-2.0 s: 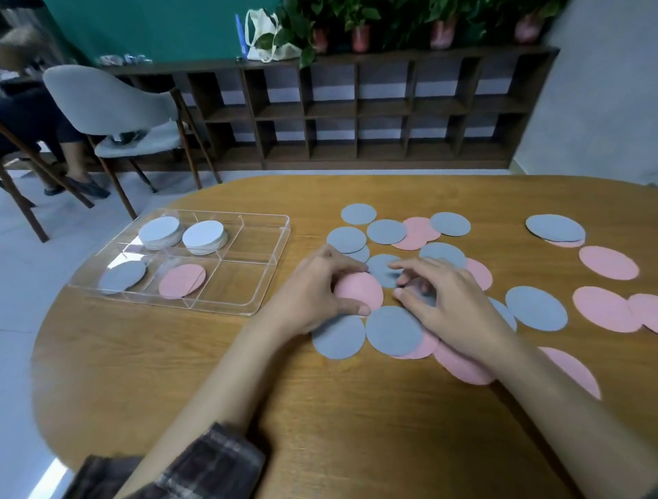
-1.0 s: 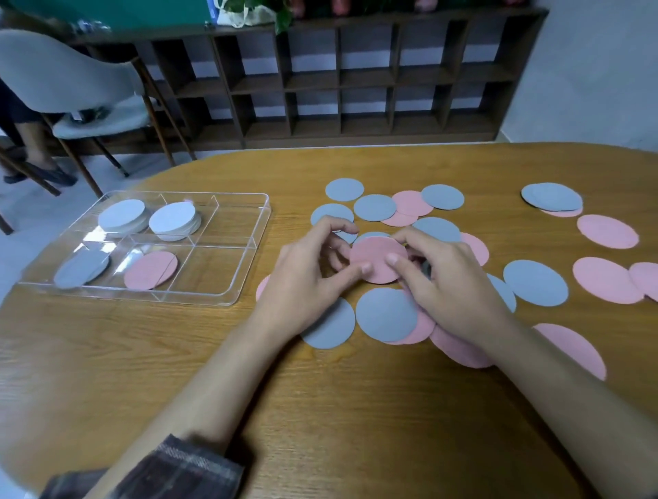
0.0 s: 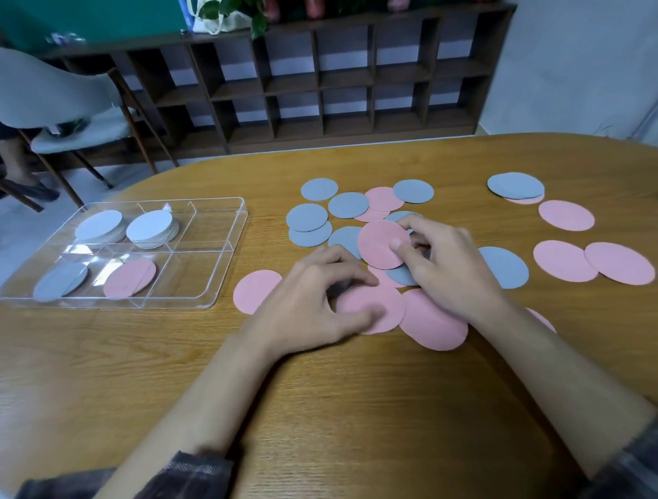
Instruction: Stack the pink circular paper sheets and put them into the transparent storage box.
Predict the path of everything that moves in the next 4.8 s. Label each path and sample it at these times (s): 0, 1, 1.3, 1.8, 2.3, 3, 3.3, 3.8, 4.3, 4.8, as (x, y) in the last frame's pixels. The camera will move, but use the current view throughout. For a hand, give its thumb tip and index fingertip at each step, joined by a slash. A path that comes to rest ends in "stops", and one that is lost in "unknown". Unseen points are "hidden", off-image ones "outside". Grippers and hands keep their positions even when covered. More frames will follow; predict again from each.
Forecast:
pink paper circle (base of the stack): (383, 244) (379, 247) (373, 257) (385, 249) (380, 252) (366, 259) (368, 259) (371, 259) (367, 263) (366, 262)
pink paper circle: (370, 307) (376, 250) hidden hidden hidden hidden hidden hidden hidden hidden
pink paper circle: hidden (365, 307) (365, 307) (365, 307) (355, 275) (363, 264) hidden hidden hidden hidden
pink paper circle: (257, 291) (257, 291) (257, 291) (257, 291) (257, 291) (257, 291) (270, 289) (292, 284) (289, 279) (314, 275)
left hand: (378, 309)/(377, 286) (363, 239)/(361, 221) (362, 246)/(351, 244) (380, 336)/(378, 286) (352, 251)/(351, 259) (353, 255)/(341, 260) (309, 272)/(312, 265) (292, 292)/(300, 277) (306, 286)/(295, 261) (305, 261)/(311, 268)
right hand: (396, 241)/(391, 244) (405, 239)/(380, 242) (390, 251)/(380, 257) (406, 242)/(394, 244) (396, 245)/(377, 246) (381, 254)/(370, 255) (386, 251)/(378, 255) (388, 250)/(377, 252) (383, 254)/(370, 253) (382, 253)/(369, 254)

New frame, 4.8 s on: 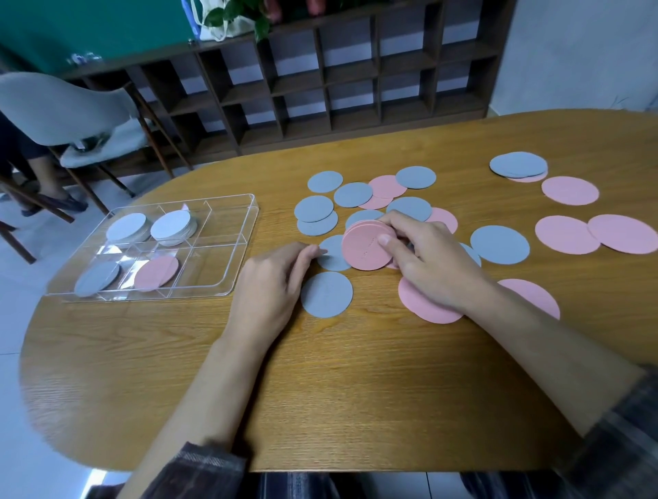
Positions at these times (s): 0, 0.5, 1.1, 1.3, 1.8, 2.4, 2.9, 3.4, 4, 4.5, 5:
pink paper circle (base of the stack): (368, 245) (374, 240) (377, 229) (378, 233) (433, 224) (444, 224) (436, 227) (435, 233) (451, 227) (434, 228) (425, 239)
pink paper circle: (320, 259) (346, 252) (374, 226) hidden hidden hidden hidden hidden hidden hidden hidden
pink paper circle: (428, 298) (428, 298) (428, 298) (428, 298) (432, 295) (423, 251) (431, 231) hidden hidden hidden hidden
pink paper circle: hidden hidden hidden hidden hidden (430, 291) (430, 291) (429, 290) (414, 287) (426, 244) (424, 242)
left hand: (310, 246)/(317, 254) (327, 238)/(330, 239) (358, 223)/(356, 223) (362, 227)/(359, 224) (440, 325)/(425, 278) (407, 246)/(407, 246) (409, 220)/(402, 225) (445, 302)/(424, 264) (413, 278)/(404, 263) (409, 244)/(400, 229) (412, 246)/(401, 238)
right hand: (382, 236)/(371, 237) (385, 229)/(365, 215) (393, 221)/(373, 209) (394, 229)/(380, 223) (450, 219)/(437, 215) (461, 223)/(443, 215) (464, 215)/(433, 209) (452, 227)/(437, 219) (468, 220)/(454, 212) (455, 222)/(428, 220) (444, 231)/(426, 216)

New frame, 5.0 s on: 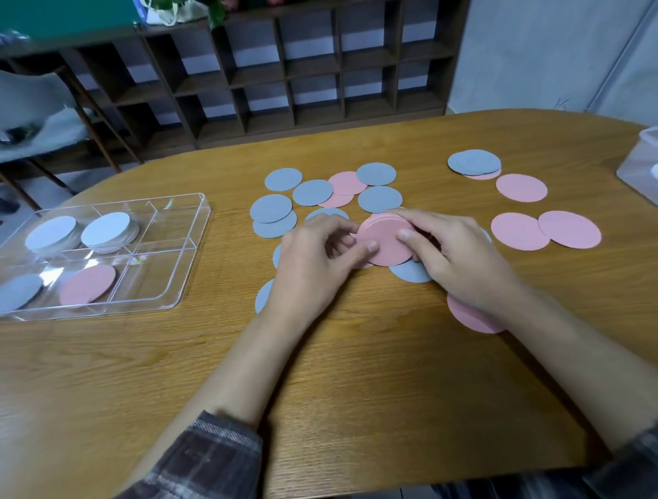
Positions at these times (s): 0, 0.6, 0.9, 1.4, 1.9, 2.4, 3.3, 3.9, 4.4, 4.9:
pink paper circle (base of the stack): (386, 239) (407, 227) (405, 226) (390, 228) (399, 225) (422, 216) (424, 207) (405, 221) (386, 224) (406, 218)
pink paper circle: (365, 264) (365, 240) (359, 233) (387, 231) hidden hidden hidden hidden hidden hidden
pink paper circle: (376, 214) (376, 214) (376, 214) (381, 217) (385, 220) (389, 222) (382, 217) (389, 220) (396, 223) hidden
left hand: (373, 247)/(361, 239) (367, 243)/(358, 251) (344, 221)/(344, 237) (364, 228)/(368, 225) (372, 230)/(369, 217) (374, 242)/(376, 218) (369, 217)/(358, 227) (368, 220)/(370, 216) (373, 219)/(368, 221) (353, 212)/(351, 192)
right hand: (405, 231)/(386, 215) (425, 216)/(411, 204) (423, 216)/(408, 201) (419, 216)/(393, 198) (415, 222)/(400, 204) (438, 212)/(428, 190) (441, 205)/(429, 180) (425, 215)/(398, 196) (404, 224)/(395, 188) (422, 217)/(410, 199)

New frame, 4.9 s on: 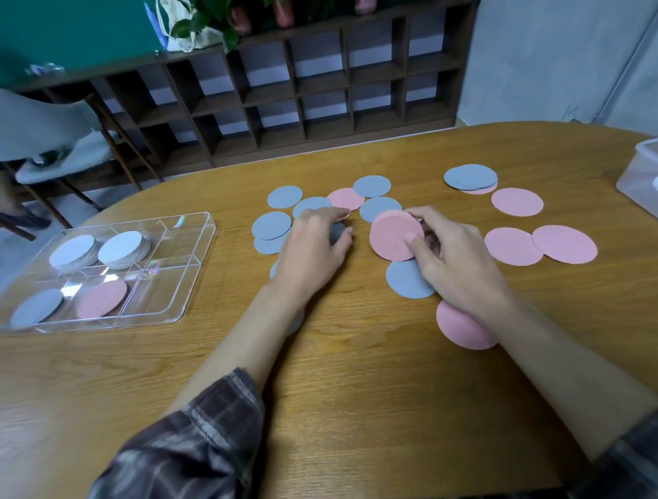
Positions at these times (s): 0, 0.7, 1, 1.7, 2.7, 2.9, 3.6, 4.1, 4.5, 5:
pink paper circle: (345, 199) (351, 203) (350, 218) (359, 229) hidden hidden hidden hidden hidden hidden
pink paper circle: (336, 214) (336, 214) (336, 214) hidden (337, 219) (336, 220) (344, 222) (385, 235) (390, 239) hidden
gray paper circle: (311, 205) (311, 205) (311, 205) (311, 205) (307, 220) (293, 225) (295, 227) stops
left hand: (347, 229)/(346, 210) (346, 200)/(333, 217) (334, 223)/(331, 223) (347, 226)/(356, 221) (349, 243)/(339, 228) (347, 237)/(336, 224) (330, 213)/(333, 231) (362, 234)/(365, 230) (371, 237)/(372, 226) (391, 244)/(382, 215)
right hand: (411, 235)/(400, 218) (412, 236)/(403, 218) (415, 234)/(405, 216) (416, 226)/(403, 194) (420, 228)/(403, 205) (420, 227)/(403, 204) (421, 227)/(404, 204) (421, 224)/(400, 201) (415, 232)/(395, 204) (421, 236)/(412, 220)

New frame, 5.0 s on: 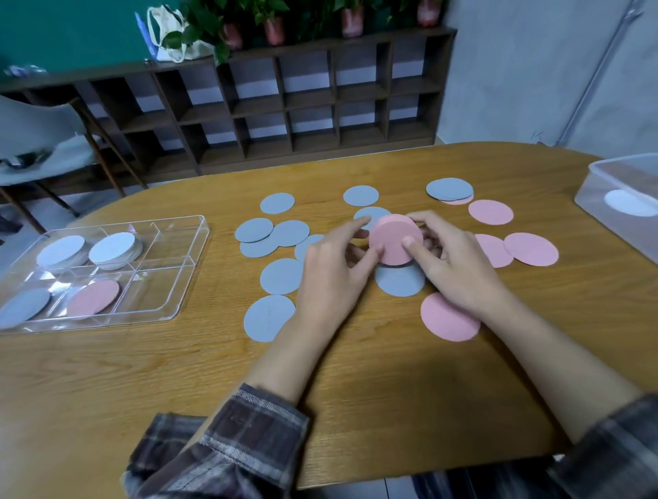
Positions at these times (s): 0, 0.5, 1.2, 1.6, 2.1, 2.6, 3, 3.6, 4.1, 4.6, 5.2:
pink paper circle (base of the stack): (396, 240) (473, 245) (447, 248) (438, 255) (440, 259) (521, 260) (600, 257) (604, 252) (570, 239) (543, 241) (542, 243)
pink paper circle: (450, 316) (450, 312) (439, 264) (437, 262) hidden hidden hidden hidden hidden hidden hidden
pink paper circle: (493, 250) (493, 250) (493, 250) (493, 250) (493, 250) (493, 250) (505, 251) (508, 265) (511, 277) (511, 277) (512, 265)
left hand: (380, 246)/(371, 220) (466, 332)/(452, 287) (427, 264)/(421, 244) (427, 260)/(420, 236) (427, 261)/(418, 246) (457, 276)/(453, 254) (513, 276)/(509, 252) (547, 263)/(517, 258) (508, 232)/(503, 239) (521, 243)/(526, 222) (528, 244)/(522, 241)
right hand: (407, 239)/(399, 224) (484, 247)/(480, 227) (468, 251)/(448, 224) (469, 251)/(445, 224) (453, 262)/(444, 244) (536, 264)/(528, 249) (616, 261)/(609, 247) (624, 257)/(617, 242) (585, 242)/(577, 225) (578, 240)/(553, 217) (560, 247)/(551, 223)

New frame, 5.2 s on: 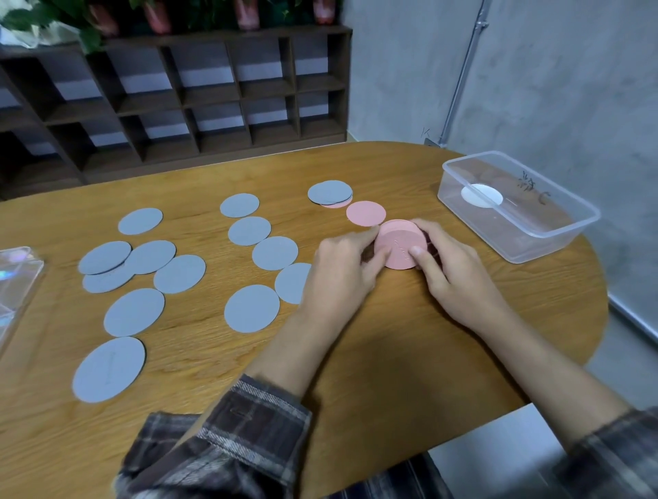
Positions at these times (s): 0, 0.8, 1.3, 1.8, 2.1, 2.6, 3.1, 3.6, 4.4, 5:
pink paper circle (base of the stack): (400, 244) (404, 244) (404, 244) (395, 246) (397, 245) (408, 241) (420, 234) (417, 235) (398, 242) (405, 240)
pink paper circle: (368, 271) (366, 255) (383, 258) (393, 251) hidden hidden hidden hidden hidden hidden
pink paper circle: (366, 213) (366, 213) (366, 213) (366, 213) (366, 213) (366, 213) (371, 220) (367, 225) (396, 247) hidden
left hand: (386, 247)/(384, 243) (365, 255)/(355, 265) (371, 255)/(375, 242) (378, 246)/(375, 228) (386, 244)/(373, 220) (367, 232)/(362, 217) (377, 228)/(364, 206) (354, 217)/(351, 225) (383, 243)/(377, 219) (360, 232)/(359, 224)
right hand: (414, 246)/(406, 224) (416, 249)/(409, 229) (415, 252)/(402, 226) (420, 248)/(407, 212) (409, 248)/(405, 215) (419, 243)/(414, 223) (430, 236)/(429, 217) (429, 240)/(425, 220) (426, 243)/(413, 209) (414, 246)/(411, 228)

